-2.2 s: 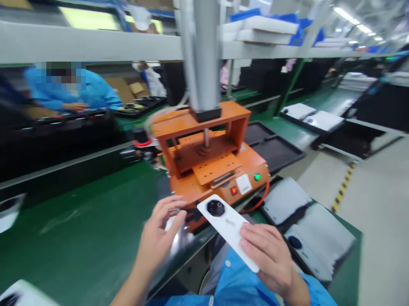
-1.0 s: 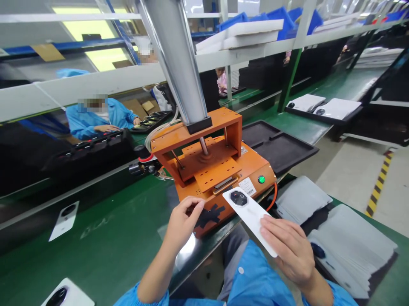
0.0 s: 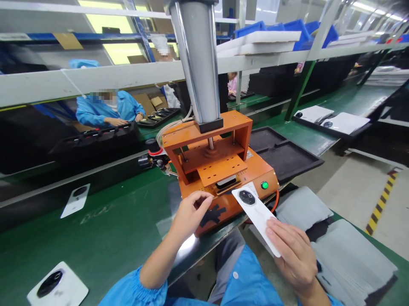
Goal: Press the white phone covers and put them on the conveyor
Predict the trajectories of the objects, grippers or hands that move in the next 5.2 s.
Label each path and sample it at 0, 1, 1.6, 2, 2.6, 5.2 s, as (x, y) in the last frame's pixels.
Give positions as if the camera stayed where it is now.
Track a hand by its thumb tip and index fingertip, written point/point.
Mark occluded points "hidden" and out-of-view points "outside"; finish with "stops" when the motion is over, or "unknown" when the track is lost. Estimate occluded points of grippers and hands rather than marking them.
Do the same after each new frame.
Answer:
white phone cover: (258, 217) (235, 171) (221, 170) (223, 173) (223, 176) hidden
white phone cover: (226, 181) (215, 206) (217, 269) (222, 265) (228, 234) hidden
left hand: (213, 197)/(213, 200) (214, 208)/(219, 214) (204, 284)/(210, 295) (208, 281)/(214, 285) (217, 252)/(216, 259) unknown
right hand: (277, 243)/(266, 232) (241, 181)/(229, 176) (226, 177)/(218, 175) (224, 186)/(218, 175) (278, 200)/(269, 186) (191, 280)/(180, 280)

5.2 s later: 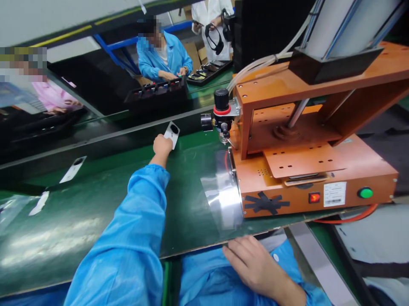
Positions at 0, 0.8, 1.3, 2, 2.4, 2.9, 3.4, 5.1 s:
white phone cover: hidden (170, 185) (170, 185) (169, 184) (195, 215) (198, 213) (198, 213) hidden
right hand: (236, 257)/(224, 250) (224, 254)/(211, 247) (205, 188)/(206, 188) (210, 206)/(212, 207) (190, 198)/(192, 202) (186, 197)/(188, 201) (187, 196)/(190, 200) outside/(396, 294)

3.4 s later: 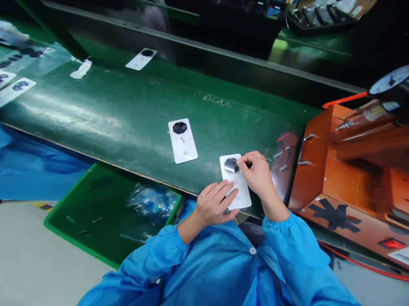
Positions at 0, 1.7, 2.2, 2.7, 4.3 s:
right hand: (239, 160)/(238, 165) outside outside outside outside

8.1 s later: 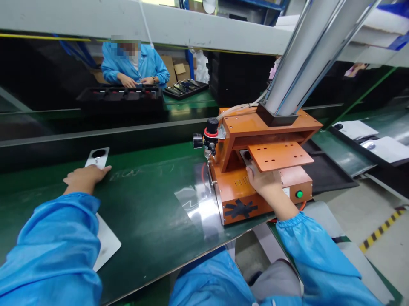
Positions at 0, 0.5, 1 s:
white phone cover: (249, 162) (257, 170) (257, 170)
right hand: (249, 165)/(252, 160) (288, 221)/(287, 213) (291, 236)/(290, 231)

